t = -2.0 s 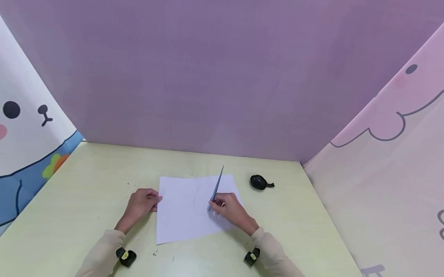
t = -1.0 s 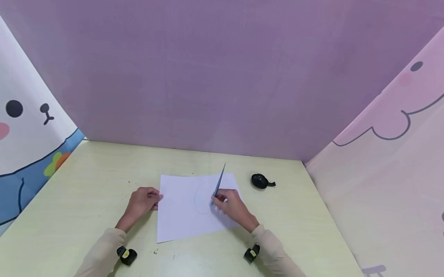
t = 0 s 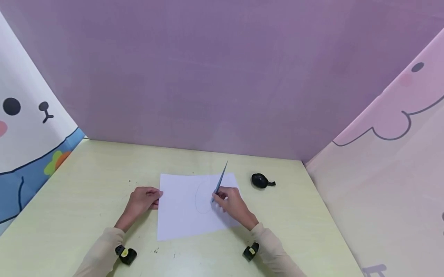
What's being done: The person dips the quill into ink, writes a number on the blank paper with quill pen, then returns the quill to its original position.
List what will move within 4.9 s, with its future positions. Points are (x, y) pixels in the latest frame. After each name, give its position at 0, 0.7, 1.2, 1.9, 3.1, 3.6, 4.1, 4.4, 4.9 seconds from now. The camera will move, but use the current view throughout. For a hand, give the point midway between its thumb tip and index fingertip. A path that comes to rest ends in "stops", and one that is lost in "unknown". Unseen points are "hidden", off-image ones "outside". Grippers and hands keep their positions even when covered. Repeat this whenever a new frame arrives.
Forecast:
blue feather quill pen: (220, 182) (220, 180) (220, 179) (219, 177) (212, 177) (210, 178) stops
right hand: (211, 198) (212, 195) (211, 193) (211, 192) (203, 190) (200, 190) (198, 191) stops

